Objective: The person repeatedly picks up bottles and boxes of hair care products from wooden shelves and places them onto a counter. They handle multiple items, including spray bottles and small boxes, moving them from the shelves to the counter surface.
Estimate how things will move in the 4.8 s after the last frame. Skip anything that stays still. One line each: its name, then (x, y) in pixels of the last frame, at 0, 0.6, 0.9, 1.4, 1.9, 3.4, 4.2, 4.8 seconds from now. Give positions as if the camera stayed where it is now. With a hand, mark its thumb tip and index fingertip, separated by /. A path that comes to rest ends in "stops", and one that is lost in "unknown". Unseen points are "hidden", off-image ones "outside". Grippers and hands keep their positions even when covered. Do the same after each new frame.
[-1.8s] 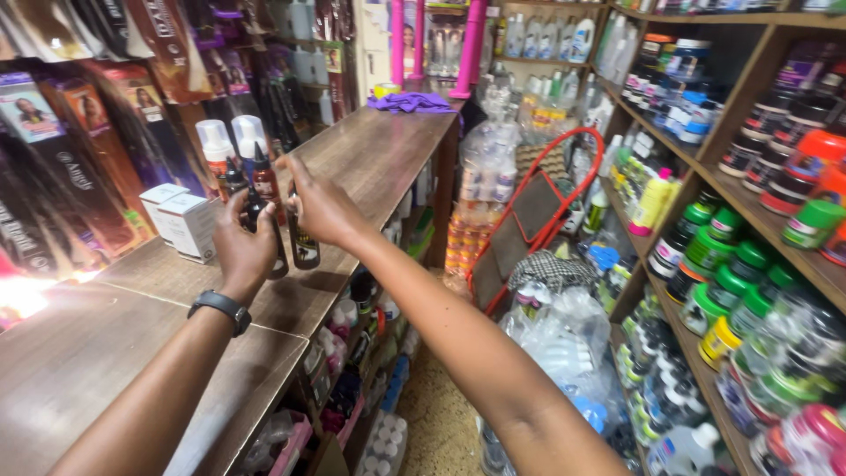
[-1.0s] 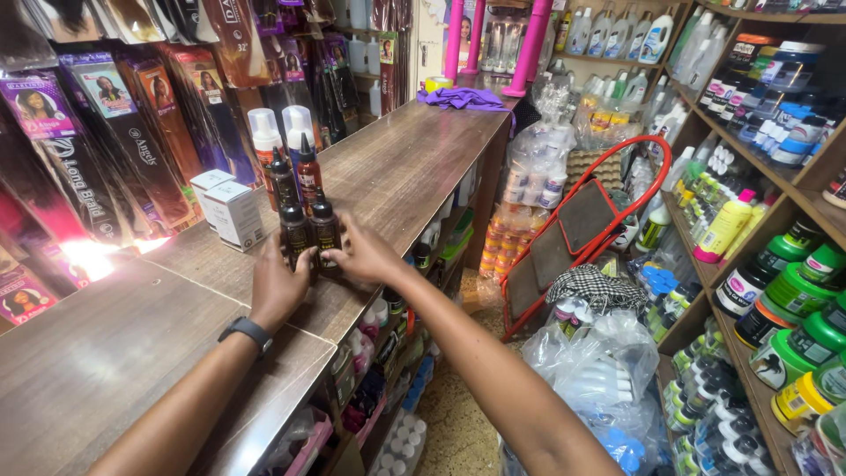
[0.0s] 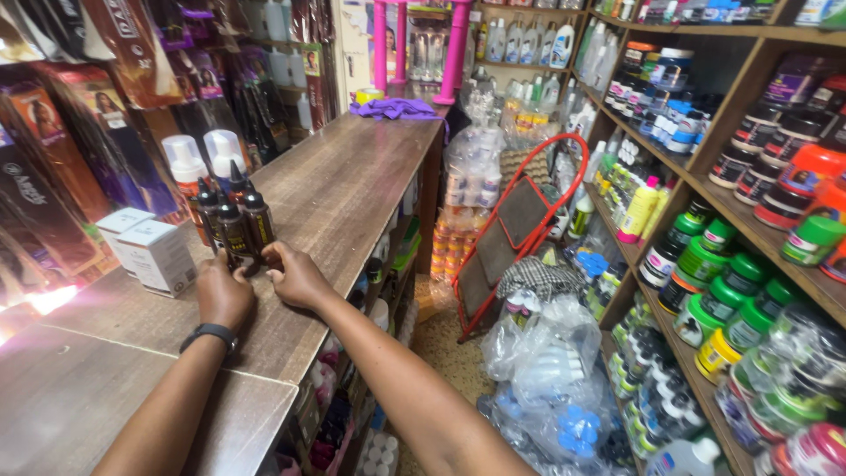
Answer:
short orange foam pump bottle: hidden hidden hidden hidden hidden outside (211, 251) (229, 228)
tall amber foam pump bottle: hidden hidden hidden hidden hidden hidden (277, 261) (275, 217)
left hand: (238, 270)/(224, 251) (346, 264)/(329, 265) (549, 331)/(537, 321) outside unknown
right hand: (269, 272)/(266, 255) (365, 280)/(376, 258) (583, 343)/(605, 317) unknown

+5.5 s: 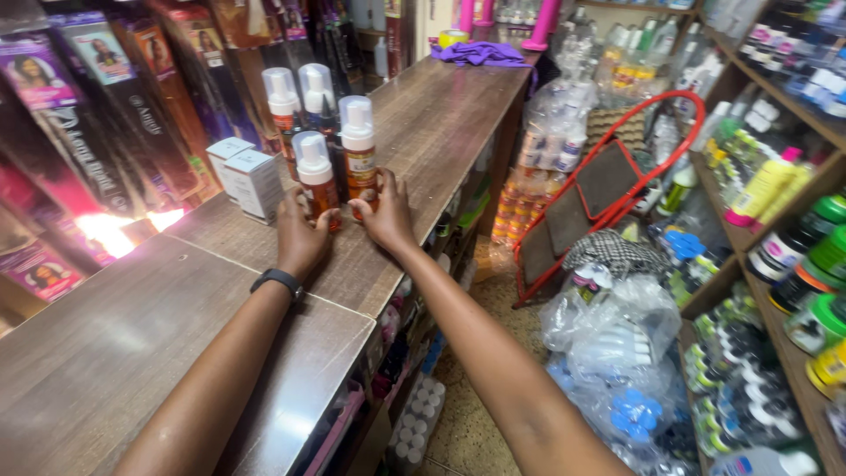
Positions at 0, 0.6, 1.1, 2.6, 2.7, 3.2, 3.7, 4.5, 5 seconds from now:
small white box: hidden hidden hidden hidden hidden hidden outside (296, 228) (240, 254)
dark nozzle bottle with yellow lettering: hidden hidden hidden hidden hidden hidden hidden (364, 225) (360, 258)
left hand: (334, 210)/(300, 183) (328, 201)/(306, 204) unknown
right hand: (351, 201)/(380, 167) (481, 315)/(519, 279) outside unknown

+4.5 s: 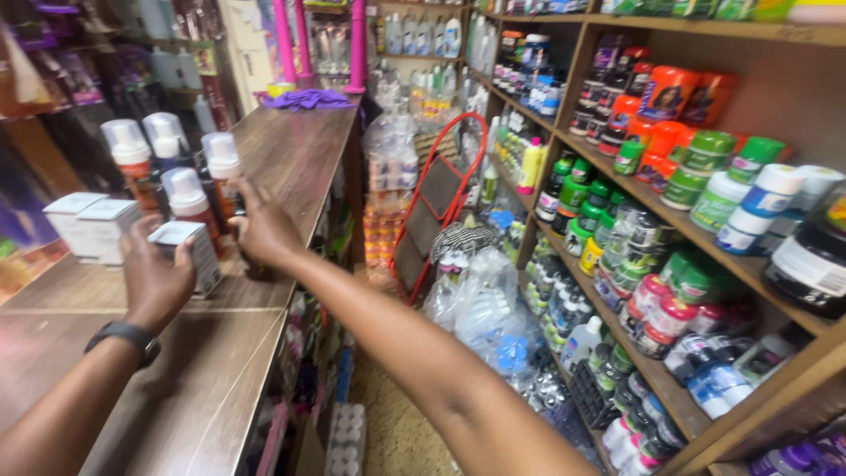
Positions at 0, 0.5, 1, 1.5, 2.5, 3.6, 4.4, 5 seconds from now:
small white box: (186, 258) (190, 238) stops
left hand: (190, 239)/(154, 214) (253, 224)/(209, 182) outside unknown
right hand: (238, 217)/(237, 178) (286, 243)/(296, 177) outside unknown

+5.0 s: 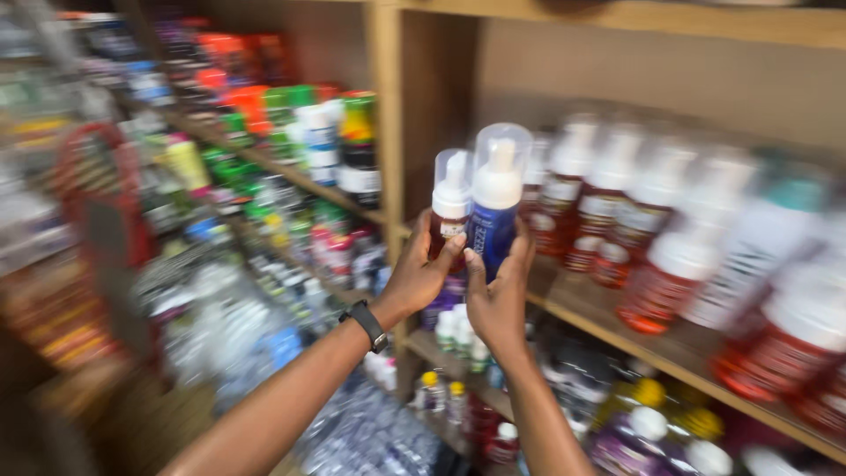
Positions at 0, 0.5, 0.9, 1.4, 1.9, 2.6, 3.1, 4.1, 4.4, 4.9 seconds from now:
short orange foam pump bottle: (449, 205) (22, 270) outside outside outside outside outside stops
blue foam pump bottle: (494, 205) (76, 272) outside outside outside outside outside stops
dark nozzle bottle: (487, 182) (487, 182) (487, 182) (487, 182) (487, 182) (487, 182) (487, 182) (487, 182) (511, 156) (508, 164)
left hand: (460, 241)/(453, 216) (72, 301)/(35, 272) outside outside outside outside outside (470, 217)/(459, 192) (541, 183)/(493, 145) (535, 198)/(505, 158)
right hand: (472, 253)/(516, 218) (106, 320)/(136, 259) outside outside outside outside outside (482, 260)/(489, 240) (531, 237)/(540, 223) (519, 232)/(535, 215)

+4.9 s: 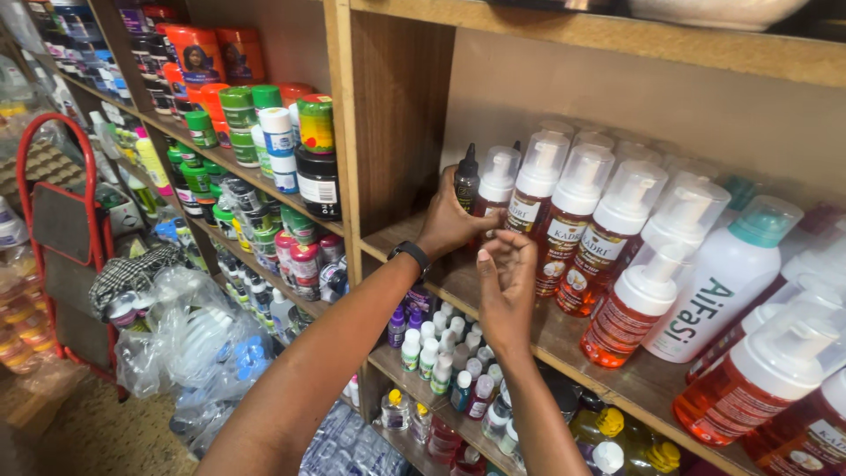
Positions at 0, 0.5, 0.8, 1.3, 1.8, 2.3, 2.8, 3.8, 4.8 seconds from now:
dark nozzle bottle: (465, 185) (471, 189) (449, 198) (169, 245) outside outside outside outside hidden
short orange foam pump bottle: (493, 193) (497, 191) (481, 196) (217, 242) outside outside outside outside outside
left hand: (499, 213)/(468, 168) (500, 203)/(495, 194) (479, 208)/(478, 196) (217, 254)/(222, 234) outside outside outside outside (188, 252)/(192, 234)
right hand: (481, 254)/(498, 234) (457, 245)/(502, 207) (457, 240)/(503, 206) (225, 267)/(243, 223) outside outside outside outside (211, 256)/(216, 228)

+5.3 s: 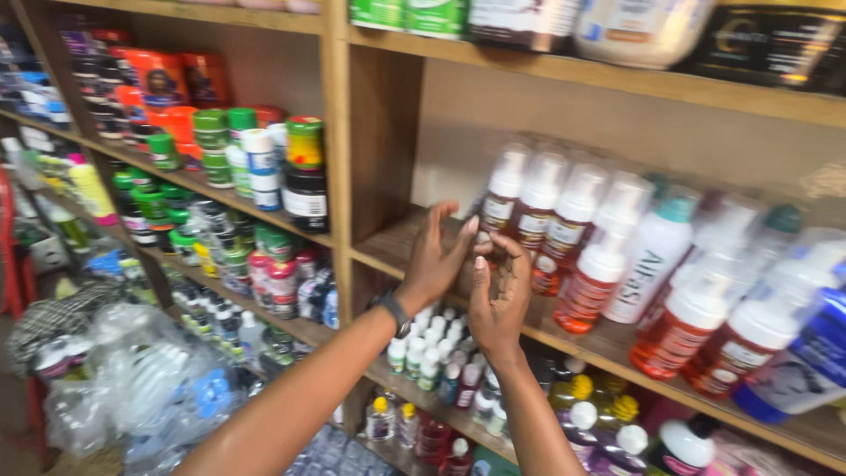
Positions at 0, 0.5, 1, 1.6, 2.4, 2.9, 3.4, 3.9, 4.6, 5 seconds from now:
tall amber foam pump bottle: (500, 202) (510, 216) (504, 217) (450, 225) outside hidden hidden hidden hidden hidden
tall amber foam pump bottle: (535, 216) (543, 255) (543, 250) (497, 256) outside hidden outside outside hidden hidden
left hand: (470, 227)/(452, 205) (516, 216)/(498, 188) (515, 219)/(499, 193) (468, 247)/(446, 207) outside unknown
right hand: (480, 258)/(492, 233) (527, 200)/(552, 165) (533, 205)/(538, 160) (480, 267)/(504, 224) outside unknown

